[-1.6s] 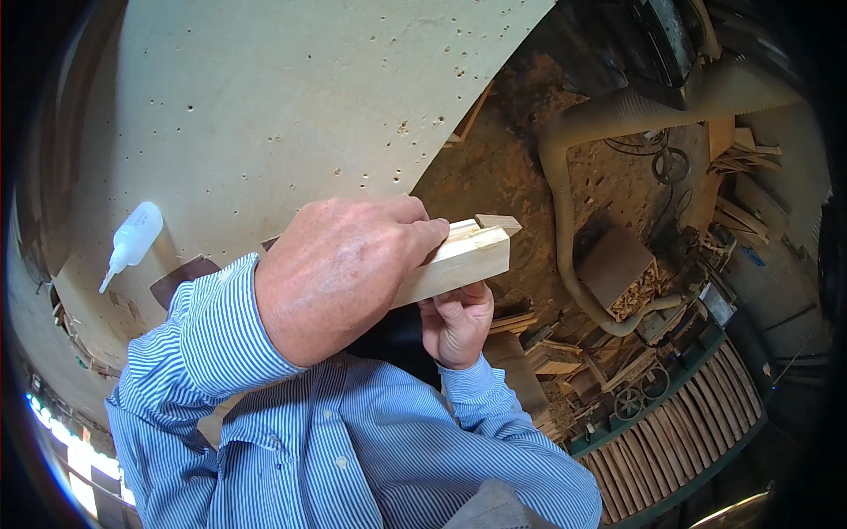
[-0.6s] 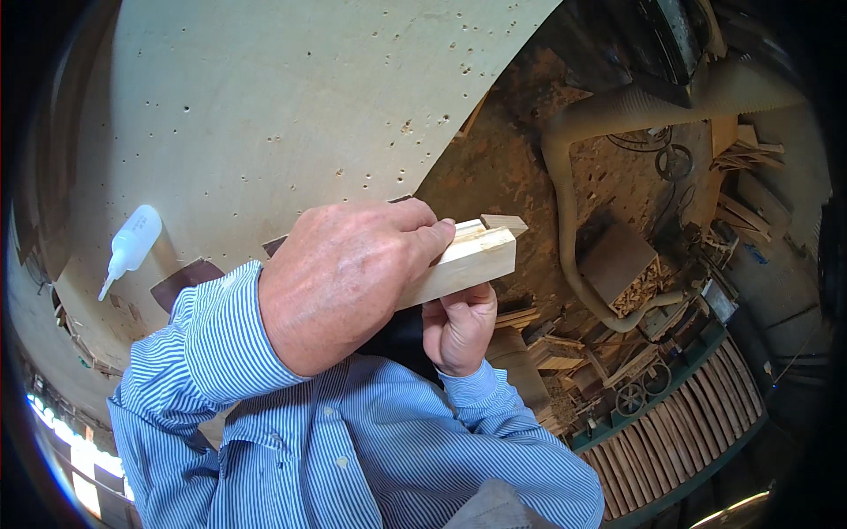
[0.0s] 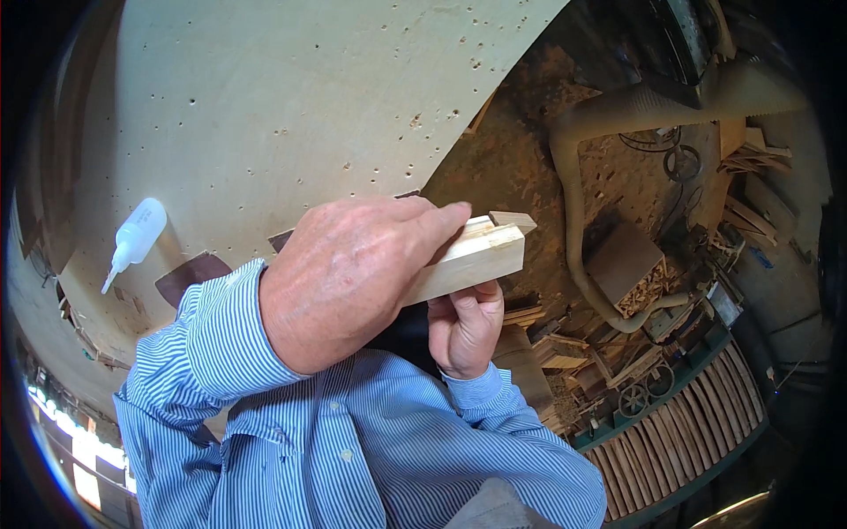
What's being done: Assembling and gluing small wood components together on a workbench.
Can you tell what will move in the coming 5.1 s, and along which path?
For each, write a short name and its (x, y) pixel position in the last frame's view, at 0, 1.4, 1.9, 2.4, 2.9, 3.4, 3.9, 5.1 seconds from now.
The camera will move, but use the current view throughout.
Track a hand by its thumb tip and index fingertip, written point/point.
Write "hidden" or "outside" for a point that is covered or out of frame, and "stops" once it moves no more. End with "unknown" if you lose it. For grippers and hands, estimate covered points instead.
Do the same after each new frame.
long curved wooden assembly: (454, 263) (455, 262) (468, 260) stops
left hand: (414, 264)/(458, 211) (427, 290)/(434, 234) (446, 277)/(461, 224) (445, 275)/(452, 226) (447, 278)/(448, 231) (449, 275)/(446, 222) (451, 276)/(448, 226) (453, 276)/(454, 229)
right hand: (457, 289)/(467, 256) (461, 285)/(470, 252) (491, 293)/(467, 237) (467, 288)/(461, 238) (451, 278)/(453, 233) (440, 275)/(450, 235) (444, 273)/(450, 235) (447, 274)/(455, 238)

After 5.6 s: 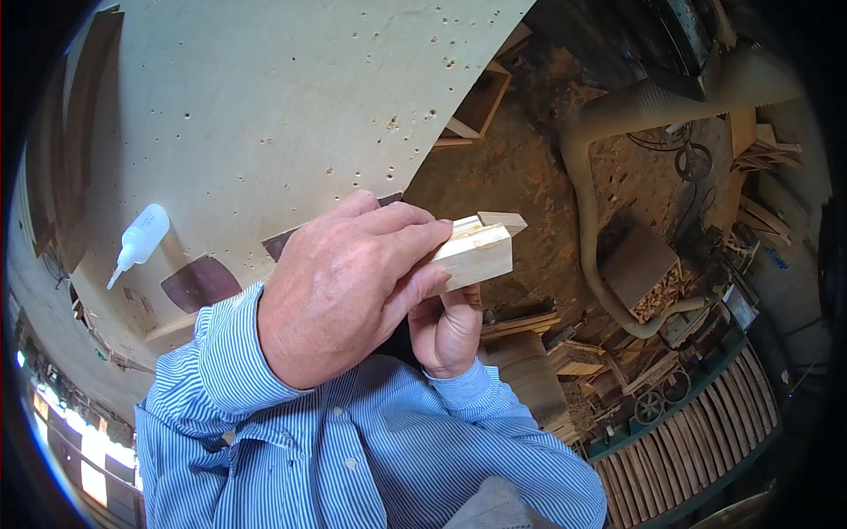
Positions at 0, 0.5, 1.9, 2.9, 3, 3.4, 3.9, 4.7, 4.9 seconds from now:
long curved wooden assembly: (463, 259) (462, 260) (461, 256) (451, 257) (452, 258) (446, 257) (440, 253) (403, 213) (416, 190)
left hand: (444, 280)/(441, 228) (440, 279)/(442, 225) (444, 271)/(452, 224) (424, 281)/(423, 233) (422, 279)/(422, 232) (420, 279)/(414, 238) (427, 267)/(414, 206) (432, 191)/(423, 143) (439, 182)/(429, 127)
right hand: (446, 275)/(456, 241) (450, 278)/(455, 244) (473, 280)/(458, 236) (463, 276)/(462, 232) (462, 275)/(462, 233) (460, 278)/(457, 238) (462, 271)/(455, 228) (472, 256)/(438, 225) (485, 271)/(443, 236)

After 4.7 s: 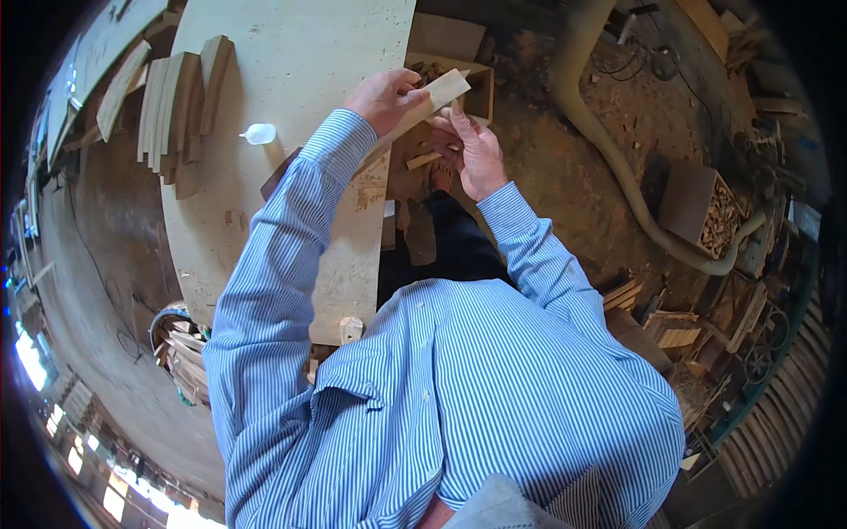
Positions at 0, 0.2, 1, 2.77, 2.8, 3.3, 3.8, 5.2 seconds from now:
long curved wooden assembly: (413, 114) (418, 105) (327, 158) (344, 168) (344, 167) (346, 167) (347, 169) (342, 173)
left hand: (423, 94)/(412, 81) (424, 87)/(410, 69) (330, 274)/(308, 267) (243, 237)/(227, 231) (244, 237)/(227, 231) (248, 234)/(230, 228) (250, 229)/(231, 222) (252, 222)/(230, 216)
right hand: (455, 109)/(438, 117) (472, 121)/(448, 130) (406, 90)/(414, 93) (472, 109)/(459, 112) (471, 107)/(461, 110) (470, 106)/(468, 102) (469, 105)/(467, 105) (468, 98)/(450, 108)

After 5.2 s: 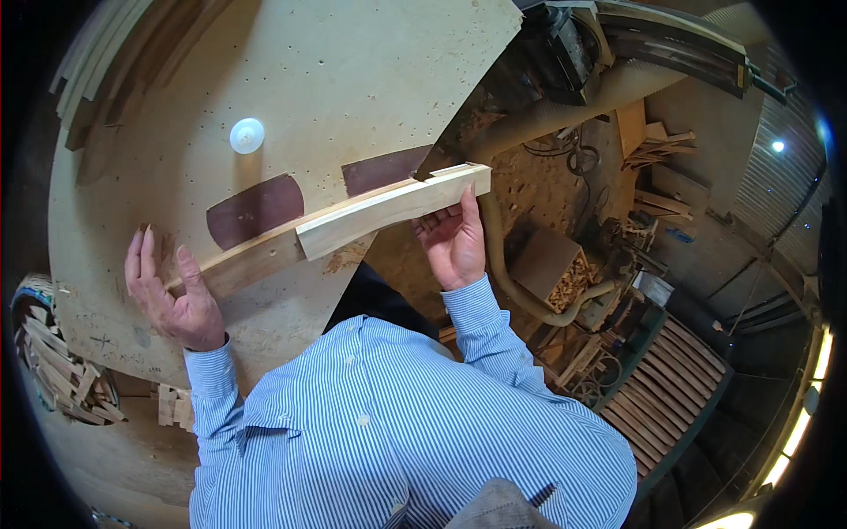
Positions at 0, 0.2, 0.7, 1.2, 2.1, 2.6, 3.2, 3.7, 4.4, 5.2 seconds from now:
long curved wooden assembly: (331, 229) (330, 226) (343, 210) (343, 210) (343, 210) (343, 210) (343, 210) (329, 219) (334, 229) (339, 227)
left hand: (180, 249)/(148, 230) (178, 243)/(146, 225) (175, 225)/(139, 214) (336, 222)/(321, 192) (431, 140)/(423, 119) (431, 142)/(426, 116) (323, 238)/(334, 201) (251, 269)/(228, 239) (262, 293)/(236, 265) (258, 300)/(235, 273)
right hand: (474, 189)/(442, 181) (470, 186)/(436, 186) (429, 228)/(424, 225) (427, 261)/(428, 260) (426, 258)/(426, 258) (426, 258)/(427, 258) (422, 220)/(407, 191) (446, 187)/(421, 184) (463, 194)/(446, 178) (465, 199)/(449, 186)

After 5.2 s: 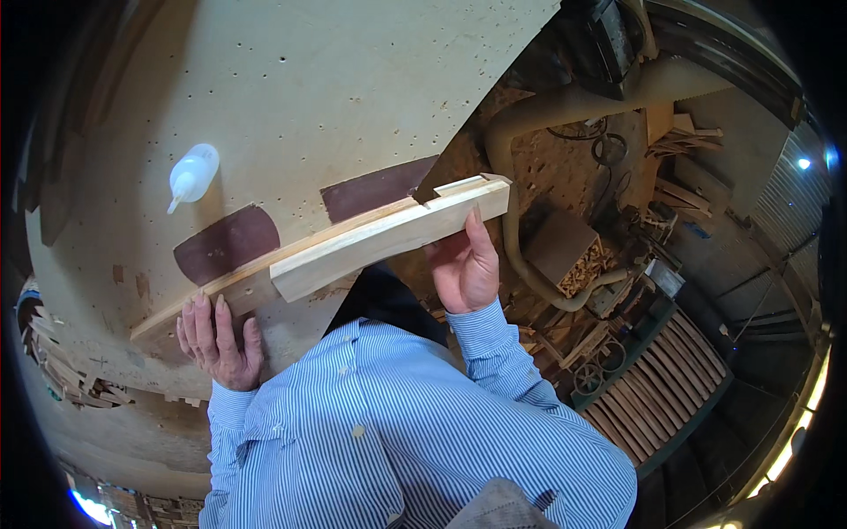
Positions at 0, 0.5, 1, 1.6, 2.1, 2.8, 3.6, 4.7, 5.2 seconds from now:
small white plastic glue bottle: (193, 175) (193, 175) (215, 139) (531, 164) (515, 129) (502, 140) (499, 137) (500, 136) (511, 143)
long curved wooden assembly: (324, 255) (285, 279) (272, 286) (315, 269) (328, 254) (322, 254) (317, 259) stops
left hand: (246, 321)/(218, 300) (252, 303)/(221, 282) (253, 294)/(221, 276) (247, 298)/(211, 275) (257, 301)/(218, 277) (255, 306)/(219, 282) (255, 304)/(218, 277) stops
right hand: (476, 213)/(459, 192) (459, 262)/(474, 225) (215, 171)/(204, 103) (512, 168)/(523, 132) (530, 135)/(512, 115) (520, 153)/(496, 137) (513, 155)/(493, 144) (509, 153)/(496, 144) (523, 144)/(506, 134)

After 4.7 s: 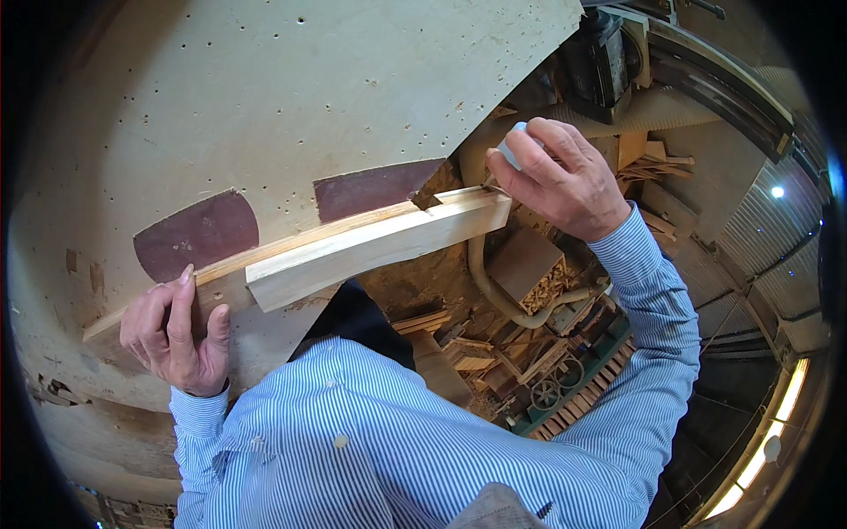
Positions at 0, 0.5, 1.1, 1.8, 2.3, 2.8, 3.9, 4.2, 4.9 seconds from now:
small white plastic glue bottle: (513, 147) (521, 154) (498, 259) (456, 234) (464, 236) (460, 235) (464, 232) (457, 237) (433, 214)
long curved wooden assembly: (306, 263) (306, 262) (286, 225) (267, 210) (268, 209) (266, 208) (261, 203) (257, 197) (259, 161)
left hand: (225, 307)/(185, 272) (227, 304)/(188, 269) (221, 275)/(178, 243) (222, 261)/(160, 220) (226, 260)/(163, 217) (225, 261)/(162, 216) (221, 256)/(156, 214) (216, 251)/(151, 211) (205, 287)/(148, 254)
right hand: (515, 165)/(506, 155) (529, 159)/(515, 146) (491, 272)/(510, 243) (450, 256)/(456, 220) (459, 255)/(464, 220) (456, 253)/(459, 220) (462, 249)/(462, 219) (452, 256)/(452, 224) (433, 231)/(425, 200)

